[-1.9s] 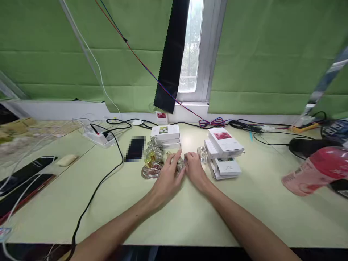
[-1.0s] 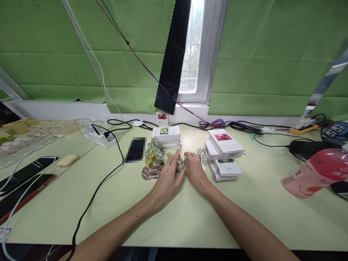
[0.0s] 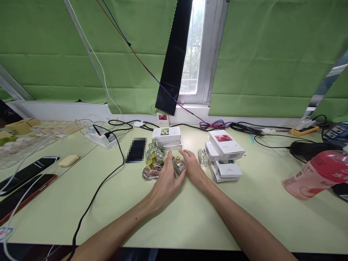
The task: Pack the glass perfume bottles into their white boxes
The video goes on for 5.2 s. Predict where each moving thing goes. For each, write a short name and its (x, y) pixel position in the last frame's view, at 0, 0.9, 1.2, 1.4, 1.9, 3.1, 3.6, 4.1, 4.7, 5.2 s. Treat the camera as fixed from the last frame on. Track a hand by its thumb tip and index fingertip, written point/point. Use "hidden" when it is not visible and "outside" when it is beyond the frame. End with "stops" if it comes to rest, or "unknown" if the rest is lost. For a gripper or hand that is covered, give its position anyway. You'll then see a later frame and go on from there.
gold perfume cap: hidden hidden hidden hidden hidden (188, 151) (189, 149) (187, 149) (181, 151) (179, 152)
right hand: (184, 161)/(176, 152) (184, 169)/(173, 162) (185, 166)/(177, 164) (185, 163)/(177, 163) (184, 161)/(179, 158) (187, 154)/(183, 151) (187, 151)/(186, 148) (187, 152)/(188, 148) (181, 155)/(179, 148) (180, 156)/(176, 151)

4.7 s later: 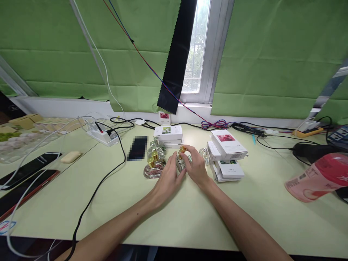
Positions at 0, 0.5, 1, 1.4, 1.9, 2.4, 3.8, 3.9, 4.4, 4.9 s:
left hand: (186, 167)/(180, 151) (185, 168)/(181, 150) (184, 168)/(182, 151) (184, 168)/(184, 154) (183, 168)/(184, 160) (182, 169)/(184, 158) (185, 167)/(184, 154) stops

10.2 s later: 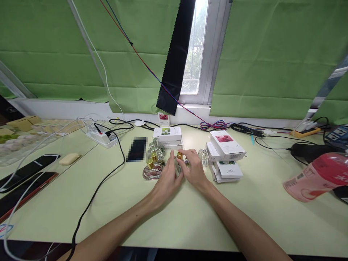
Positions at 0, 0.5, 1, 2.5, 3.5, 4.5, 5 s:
right hand: (179, 159)/(176, 152) (180, 159)/(176, 152) (178, 158)/(176, 153) (181, 159)/(176, 151) (178, 158)/(176, 154) (180, 158)/(177, 157) (179, 158)/(180, 158)

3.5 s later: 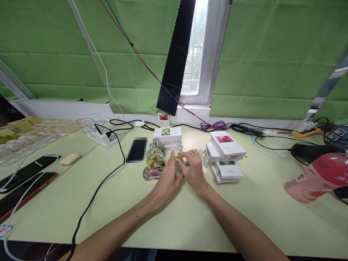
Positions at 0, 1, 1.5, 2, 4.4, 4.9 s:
clear glass perfume bottle with gold neck: (177, 167) (177, 167) (178, 168) (180, 166) hidden (175, 151)
gold perfume cap: (180, 157) (180, 156) (180, 156) (179, 158) hidden (174, 143)
right hand: (178, 158)/(177, 155) (180, 158)/(178, 157) (179, 158)/(180, 159) (178, 162)/(177, 154) (186, 161)/(182, 149) (188, 164)/(184, 151)

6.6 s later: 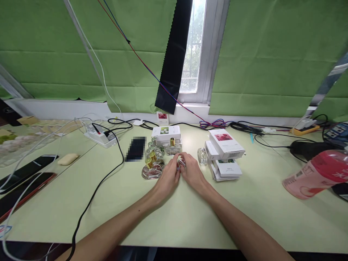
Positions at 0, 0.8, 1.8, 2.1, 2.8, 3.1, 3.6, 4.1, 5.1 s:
silver perfume cap: (181, 163) (182, 166) (182, 169) (182, 170) (179, 162) (176, 158) (177, 157) (178, 157) (181, 156)
clear glass perfume bottle with silver neck: (202, 156) hidden hidden (190, 156) (191, 155) (188, 157) (184, 161) (182, 165) (182, 168)
left hand: (178, 169)/(181, 153) (180, 168)/(186, 163) (183, 171)/(185, 172) (184, 171)/(184, 174) (179, 163)/(181, 164) (178, 159)/(179, 159) (178, 158)/(179, 157) (179, 159)/(180, 157) (180, 161)/(179, 158)
right hand: (185, 165)/(177, 157) (192, 154)/(187, 145) (190, 155)/(186, 146) (190, 155)/(185, 146) (189, 153)/(189, 145) (186, 156)/(187, 146) (182, 157)/(182, 148) (182, 156)/(177, 154) (186, 153)/(181, 154)

